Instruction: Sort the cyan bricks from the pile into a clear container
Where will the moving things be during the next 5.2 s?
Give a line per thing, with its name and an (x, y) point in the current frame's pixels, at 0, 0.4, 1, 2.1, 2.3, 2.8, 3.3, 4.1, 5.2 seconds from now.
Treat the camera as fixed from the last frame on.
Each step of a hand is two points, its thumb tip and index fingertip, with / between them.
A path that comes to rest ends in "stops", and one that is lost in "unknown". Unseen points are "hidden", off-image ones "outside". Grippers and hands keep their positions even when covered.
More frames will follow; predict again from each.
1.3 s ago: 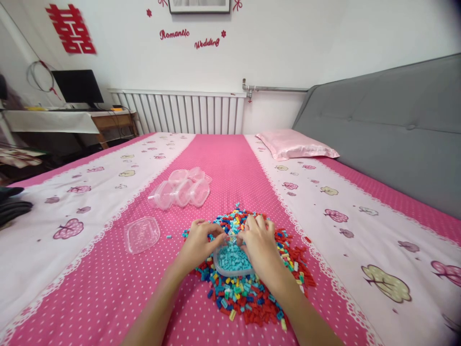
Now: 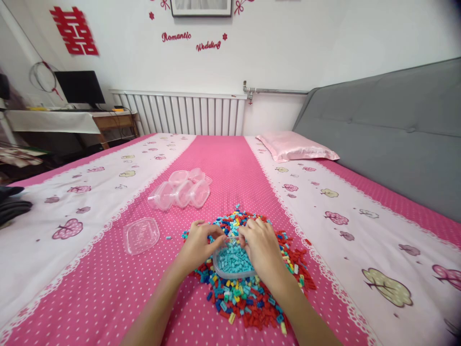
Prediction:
small cyan brick: hidden hidden hidden (209, 240) (208, 240) (220, 234) (227, 238) hidden hidden
left hand: (227, 236)/(227, 243) (227, 235)/(226, 242) (213, 225)/(215, 229) (212, 243)/(217, 241) (211, 243)/(215, 242) (220, 232)/(222, 227) (230, 237)/(227, 229) (228, 238)/(228, 238) (228, 241)/(229, 239)
right hand: (244, 237)/(242, 246) (242, 240)/(242, 243) (259, 216)/(260, 220) (244, 235)/(241, 239) (245, 236)/(241, 239) (242, 231)/(237, 232) (229, 240)/(229, 239) (253, 248)/(248, 249) (250, 242)/(247, 247)

